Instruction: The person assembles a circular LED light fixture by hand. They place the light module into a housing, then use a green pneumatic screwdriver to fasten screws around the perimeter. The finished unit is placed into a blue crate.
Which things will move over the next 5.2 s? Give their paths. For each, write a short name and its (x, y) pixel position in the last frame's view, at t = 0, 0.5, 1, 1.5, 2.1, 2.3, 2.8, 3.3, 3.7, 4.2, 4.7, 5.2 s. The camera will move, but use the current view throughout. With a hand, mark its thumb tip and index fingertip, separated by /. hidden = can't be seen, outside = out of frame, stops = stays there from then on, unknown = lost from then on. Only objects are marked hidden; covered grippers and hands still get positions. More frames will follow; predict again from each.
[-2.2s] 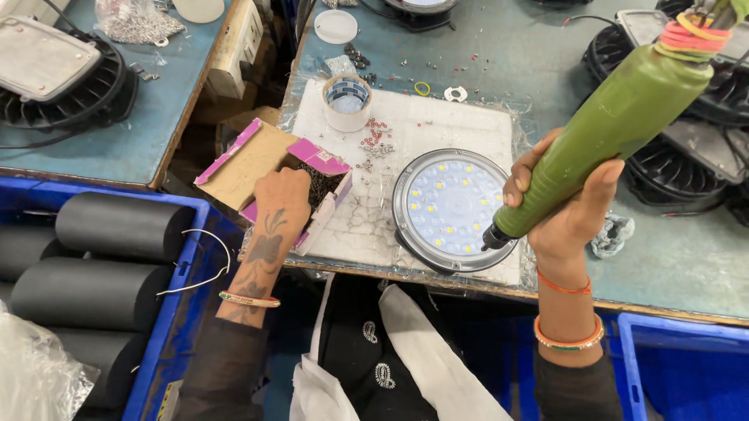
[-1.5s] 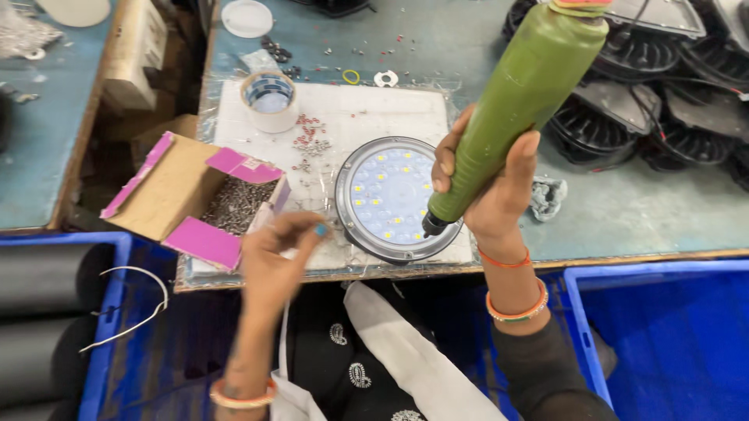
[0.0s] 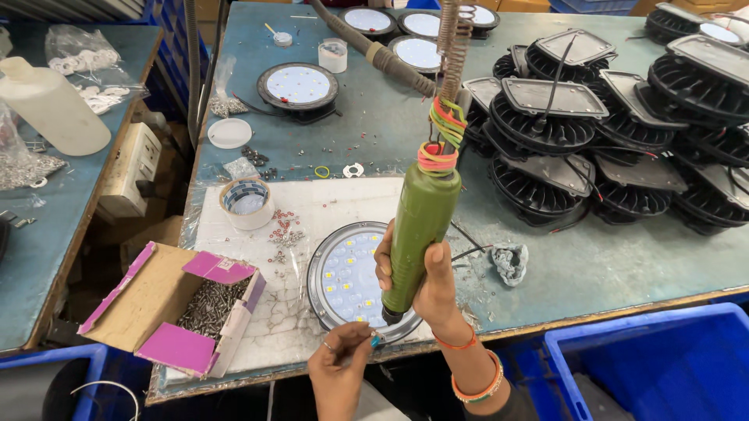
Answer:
green powered screwdriver: (419, 234) (418, 226) (422, 218) (422, 228) (424, 236) (422, 235) (416, 241) (416, 246) (415, 249) (430, 263) (392, 289) (378, 284)
left hand: (369, 341)/(363, 326) (376, 330)/(369, 316) (378, 328)/(371, 315) (378, 333)/(372, 308) (379, 355)/(359, 315) (380, 355)/(358, 316) (379, 354)/(358, 321) (383, 337)/(360, 313) (384, 334)/(361, 307) (367, 318)/(375, 282) (369, 348)/(357, 312) (361, 346)/(369, 311)
right hand: (443, 252)/(388, 238) (444, 249)/(385, 235) (445, 241)/(388, 228) (442, 255)/(387, 238) (436, 266)/(388, 252) (433, 268)/(386, 255) (423, 275)/(381, 259) (427, 277)/(385, 262) (427, 277)/(384, 261) (437, 284)/(393, 273) (404, 326)/(366, 299) (394, 316)/(373, 263)

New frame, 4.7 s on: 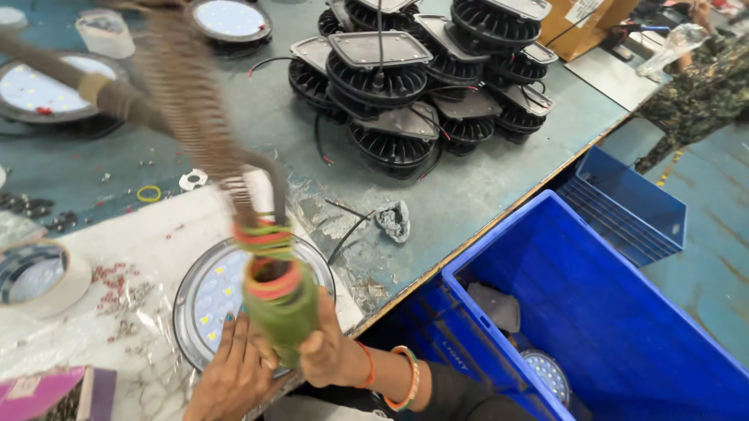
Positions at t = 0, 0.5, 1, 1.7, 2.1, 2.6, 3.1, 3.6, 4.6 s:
green powered screwdriver: (283, 310) (263, 314) (254, 324) (243, 306) (263, 318) (310, 206) (330, 196) stops
round LED light fixture: (252, 306) (252, 306) (252, 306) (252, 306) (252, 306) (255, 303) (242, 305) (225, 313) (234, 304)
left hand: (286, 364)/(259, 335) (277, 366)/(273, 327) (273, 339)/(268, 324) (262, 353)/(267, 323) (277, 364)/(281, 334) (311, 349)/(279, 302) (307, 334)/(287, 287) (288, 352)/(265, 294) (282, 348)/(285, 290)
right hand: (308, 348)/(258, 331) (292, 345)/(251, 288) (284, 357)/(249, 304) (267, 342)/(249, 302) (289, 355)/(260, 303) (347, 234)/(289, 238) (365, 217)/(311, 204) (364, 217)/(313, 204) (362, 216)/(307, 207)

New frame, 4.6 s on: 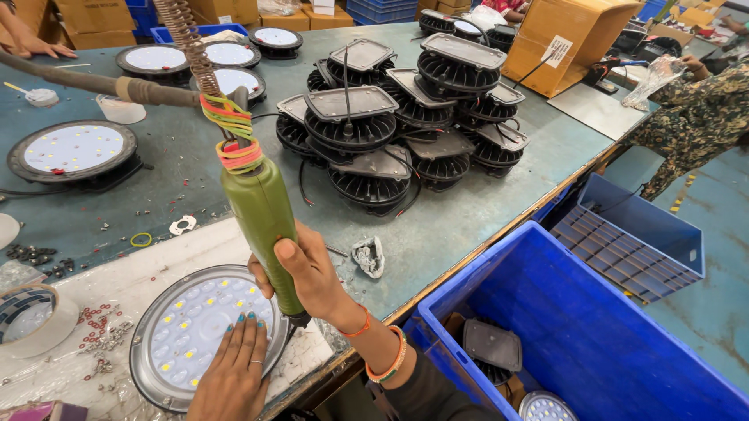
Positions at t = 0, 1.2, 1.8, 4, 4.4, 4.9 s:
green powered screwdriver: (267, 232) (265, 237) (262, 241) (267, 249) (256, 238) (274, 235)
left hand: (262, 380)/(262, 322) (274, 364)/(257, 317) (274, 359)/(256, 314) unknown
right hand: (290, 245)/(252, 240) (285, 250)/(250, 245) (287, 251)/(254, 250) (289, 256)/(254, 266) (288, 247)/(238, 264) (301, 241)/(259, 252)

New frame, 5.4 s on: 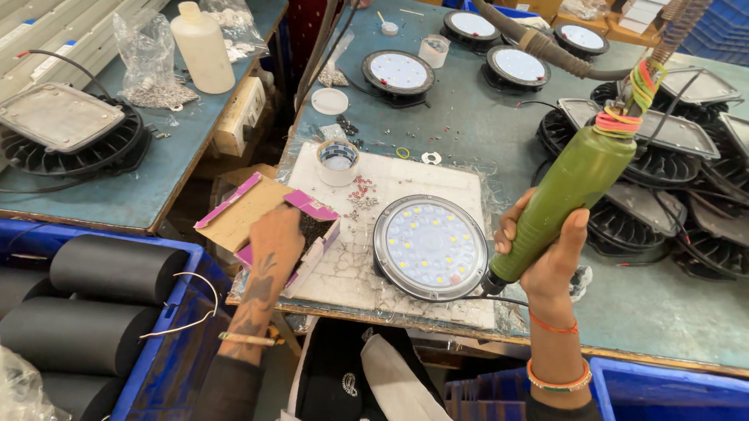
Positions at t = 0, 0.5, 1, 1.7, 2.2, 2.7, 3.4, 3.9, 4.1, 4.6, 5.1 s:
green powered screwdriver: (559, 205) (556, 194) (533, 191) (531, 188) (534, 186) (531, 186) (531, 187) (530, 188) (528, 189) (526, 193) (507, 203)
few small metal screws: hidden (401, 282) (442, 297) (442, 296) (449, 294) (450, 288) (447, 288) (446, 291) (445, 291) (446, 286) hidden
left hand: (292, 226)/(294, 221) (395, 275)/(397, 283) (436, 290)/(440, 300) (438, 293)/(445, 302) (449, 300)/(453, 309) (446, 292)/(446, 286) (441, 293)/(441, 286) (440, 296)/(441, 291) (440, 297)/(441, 292) (443, 291)/(444, 281) (418, 302)/(438, 286)
right hand: (591, 218)/(524, 206) (592, 214)/(510, 200) (563, 210)/(487, 200) (563, 208)/(486, 201) (564, 206)/(491, 201) (559, 206)/(488, 201) (556, 206)/(491, 204) (555, 208)/(489, 203) (553, 209)/(487, 200) (547, 213)/(486, 199) (522, 227)/(471, 211)

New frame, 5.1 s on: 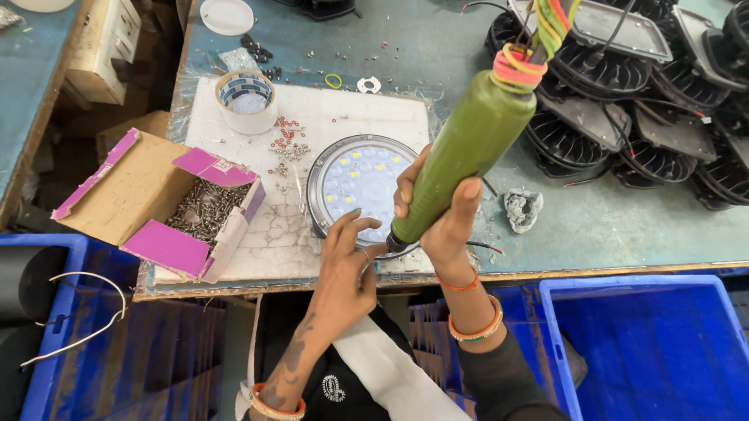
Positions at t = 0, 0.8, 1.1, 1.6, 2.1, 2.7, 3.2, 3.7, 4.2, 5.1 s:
green powered screwdriver: (462, 156) (454, 157) (452, 162) (462, 174) (477, 192) (454, 164) (461, 161) (464, 166) (458, 168) (481, 201)
left hand: (364, 271)/(385, 251) (383, 270)/(383, 255) (382, 271)/(378, 242) (364, 240)/(372, 213) (363, 241)/(369, 215) (372, 236)/(387, 215) (382, 268)/(380, 247) (383, 264)/(379, 252) (384, 265)/(377, 251) (362, 242)/(369, 217)
right hand: (481, 189)/(420, 164) (467, 194)/(409, 176) (465, 198)/(408, 180) (483, 211)/(414, 185) (498, 228)/(426, 195) (477, 197)/(414, 176) (485, 193)/(420, 173) (490, 202)/(419, 181) (476, 200)/(417, 184) (498, 240)/(425, 207)

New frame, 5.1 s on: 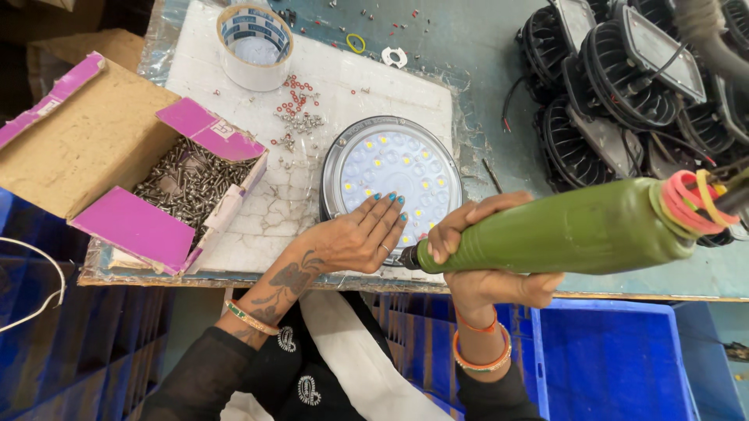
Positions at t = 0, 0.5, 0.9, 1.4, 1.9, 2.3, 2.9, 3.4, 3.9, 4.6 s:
green powered screwdriver: (556, 232) (535, 202) (528, 194) (654, 172) (645, 175) (639, 170) (612, 166) (598, 167) (642, 167) (637, 154)
left hand: (383, 237)/(395, 211) (385, 233)/(401, 209) (382, 245)/(404, 213) (338, 259)/(322, 234) (374, 223)/(323, 183) (343, 191)/(327, 136) (385, 261)/(398, 236) (384, 260)/(398, 250) (374, 265)/(390, 251) (426, 246)/(431, 225)
right hand: (577, 282)/(479, 220) (557, 242)/(475, 202) (551, 219)/(475, 194) (698, 222)/(573, 189) (680, 216)/(567, 181) (667, 217)/(563, 185) (634, 209)/(534, 183) (630, 209)/(536, 183) (661, 213)/(562, 177) (649, 199)/(551, 164)

